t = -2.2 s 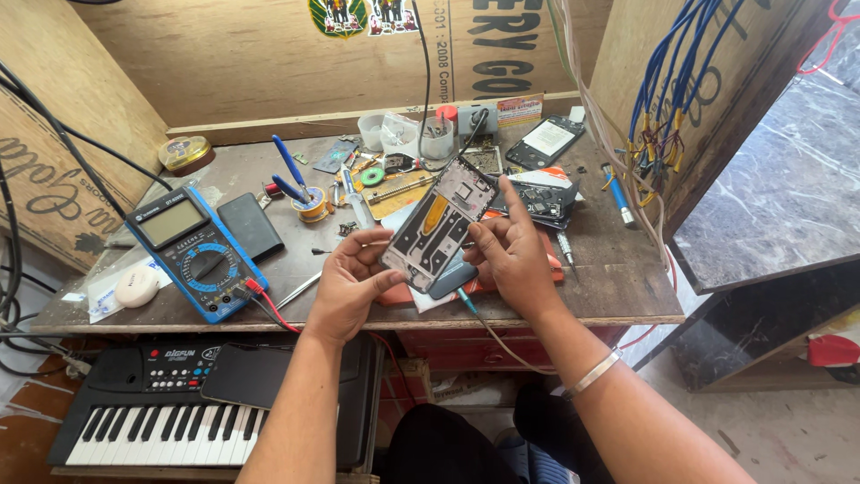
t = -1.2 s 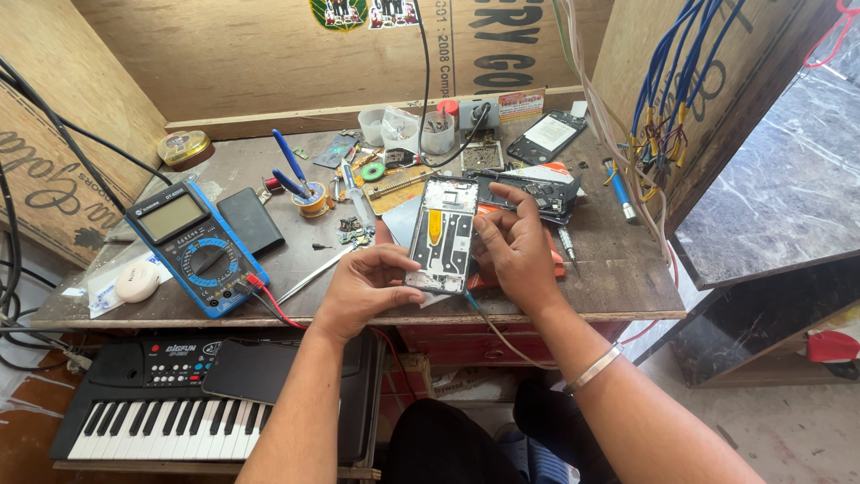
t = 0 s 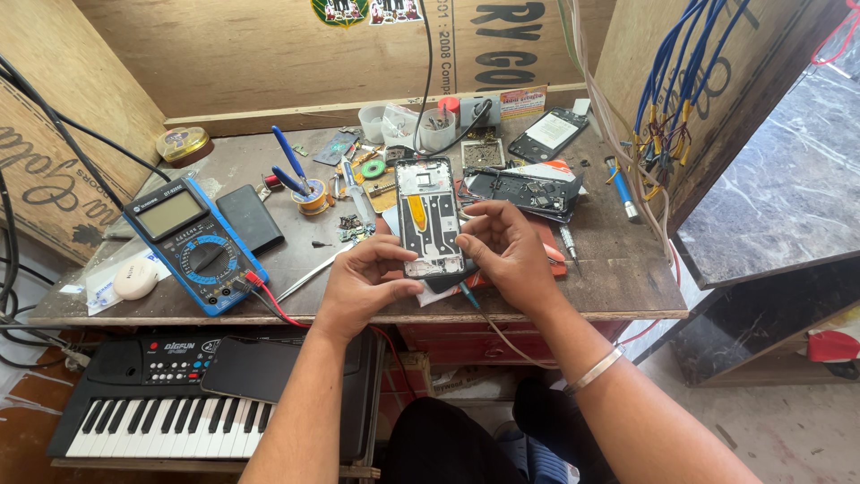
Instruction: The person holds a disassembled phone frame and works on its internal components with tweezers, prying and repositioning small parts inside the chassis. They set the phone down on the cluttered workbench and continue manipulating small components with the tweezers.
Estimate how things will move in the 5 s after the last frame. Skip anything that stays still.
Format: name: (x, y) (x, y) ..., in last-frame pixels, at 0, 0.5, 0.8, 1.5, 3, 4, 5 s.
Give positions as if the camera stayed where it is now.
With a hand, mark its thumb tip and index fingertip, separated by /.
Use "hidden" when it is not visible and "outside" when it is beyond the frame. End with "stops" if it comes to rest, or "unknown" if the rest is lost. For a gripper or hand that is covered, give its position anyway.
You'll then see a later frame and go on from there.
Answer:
disassembled phone frame with yellow tab: (430, 218) (418, 232) (404, 221) (391, 211) stops
left hand: (418, 286)/(413, 257) (407, 265)/(392, 212) (400, 260)/(382, 212) (399, 259)/(375, 206) (396, 253)/(379, 210) stops
right hand: (460, 242)/(468, 214) (459, 249)/(465, 217) (461, 244)/(463, 220) (447, 261)/(453, 226) (465, 246)/(448, 227) stops

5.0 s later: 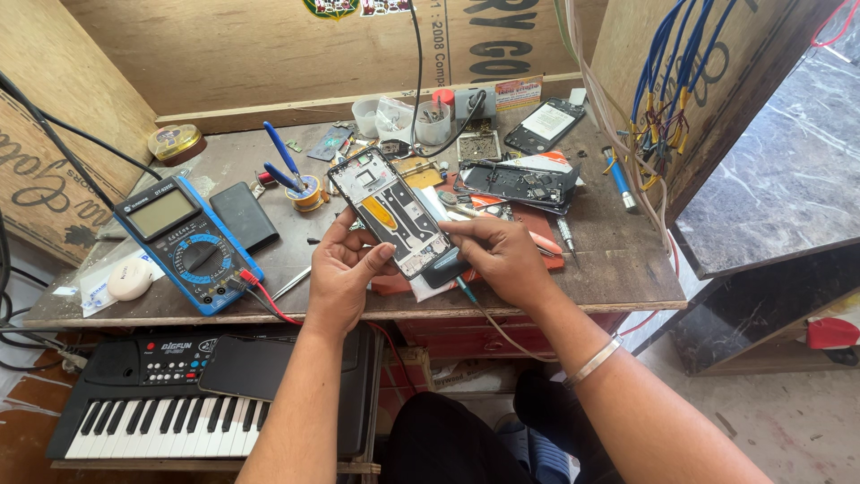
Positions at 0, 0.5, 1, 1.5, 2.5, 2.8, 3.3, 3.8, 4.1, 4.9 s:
disassembled phone frame with yellow tab: (390, 211) (389, 210) (390, 211) (394, 213) (381, 212) (379, 212) (410, 214) (427, 220) (423, 231) (413, 254)
left hand: (390, 246)/(369, 200) (388, 244)/(366, 200) (392, 251)/(367, 201) (391, 251)/(367, 201) (370, 241)/(355, 197) (367, 241)/(356, 197) (401, 247)/(386, 202) (409, 251)/(399, 207) (409, 249)/(409, 222) (398, 238)/(402, 232)
right hand: (458, 241)/(442, 226) (457, 238)/(450, 224) (454, 241)/(455, 230) (463, 237)/(490, 221) (538, 258)/(547, 246) (596, 298)/(599, 282) (477, 245)/(481, 204) (466, 284)/(453, 249) (465, 294)/(450, 253) (481, 287)/(465, 255)

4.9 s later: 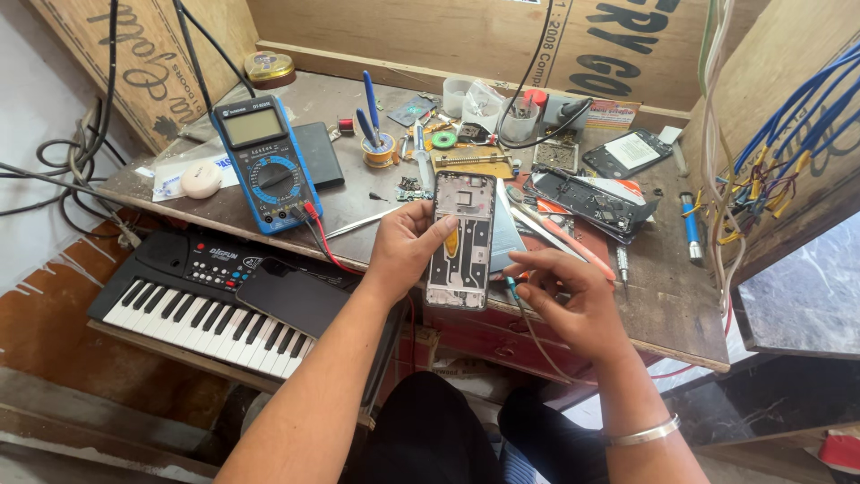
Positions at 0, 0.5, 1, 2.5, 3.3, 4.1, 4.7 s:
disassembled phone frame with yellow tab: (461, 241) (448, 234) (452, 230) (420, 231) stops
pink toothbrush: (571, 243) (571, 243) (571, 243) (570, 244) (701, 268) (695, 286) (695, 286)
metal tweezers: (543, 234) (543, 234) (543, 234) (543, 234) (543, 234) (559, 244) (617, 228)
left hand: (452, 220)/(457, 217) (433, 212)/(444, 207) (441, 214)/(445, 199) (404, 206)/(404, 188) stops
right hand: (518, 292)/(512, 256) (526, 275)/(523, 247) (559, 274)/(554, 256) (582, 277)/(585, 260) (694, 300)/(706, 290) (578, 274)/(581, 260) (614, 271)/(605, 248)

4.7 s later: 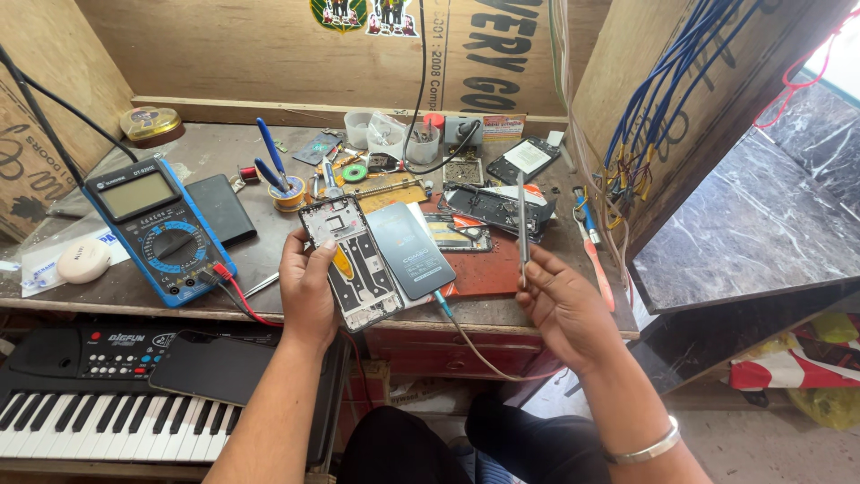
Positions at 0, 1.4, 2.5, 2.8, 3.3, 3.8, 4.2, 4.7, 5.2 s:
metal tweezers: (523, 231) (535, 260) (534, 262) (534, 286) (537, 269) (440, 255) (447, 247) (446, 240) (461, 208)
slim blue-grey power bank with cable: (408, 251) (408, 251) (408, 251) (408, 251) (408, 251) (404, 251) (408, 251) (409, 246) (416, 220)
right hand: (533, 267)/(522, 246) (485, 258)/(487, 254) (484, 259)/(485, 256) (490, 256)/(492, 252) (517, 250)/(502, 233) (417, 269)/(450, 241) (409, 278)/(445, 244) (411, 262)/(435, 235) (432, 229)/(439, 223)

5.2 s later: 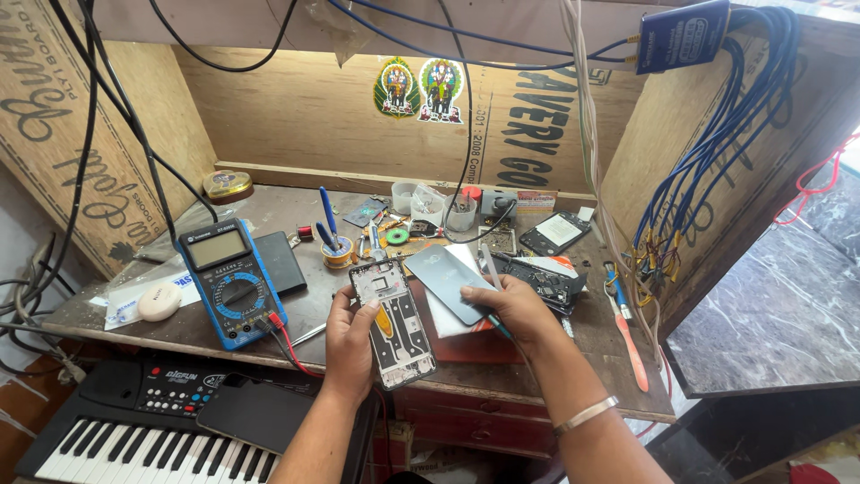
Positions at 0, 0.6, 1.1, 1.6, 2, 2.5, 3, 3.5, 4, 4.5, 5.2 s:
disassembled phone frame with yellow tab: (392, 323) (389, 323) (389, 324) (394, 318) (411, 317) stops
metal tweezers: (493, 273) (473, 264) (468, 265) (568, 316) (513, 351) (485, 340) (481, 341) (478, 349) (479, 352) (474, 364) (473, 375)
slim blue-grey power bank with cable: (451, 284) (433, 269) stops
left hand: (372, 302)/(371, 285) (370, 302)/(368, 285) (370, 303)/(366, 285) (376, 301)/(368, 282) (399, 301)/(387, 284) (402, 304)/(389, 285) (410, 316)/(391, 283) (411, 321)/(391, 285) (412, 320)/(392, 280) (410, 320)/(391, 282) (407, 315)/(393, 289)
right hand: (464, 291)/(471, 285) (442, 275)/(465, 261) (449, 285)/(471, 274) (553, 308)/(526, 299) (503, 340)/(470, 349) (470, 327)/(452, 330) (440, 340)/(439, 333) (435, 347)/(435, 338) (436, 348)/(435, 335) (434, 355)/(432, 337) (428, 355)/(428, 343)

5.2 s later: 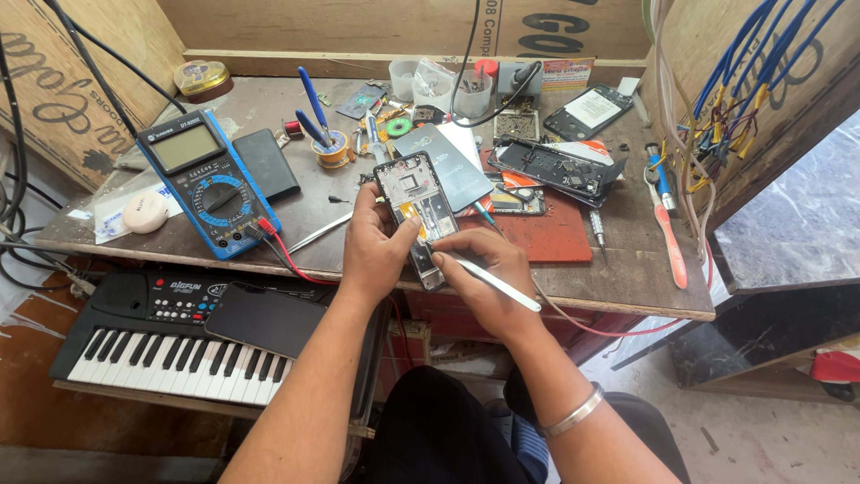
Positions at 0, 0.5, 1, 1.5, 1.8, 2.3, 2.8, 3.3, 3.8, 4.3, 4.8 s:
metal tweezers: (489, 278) (491, 269) (480, 289) (464, 306) (483, 284) (480, 285) (471, 301) (480, 288) stops

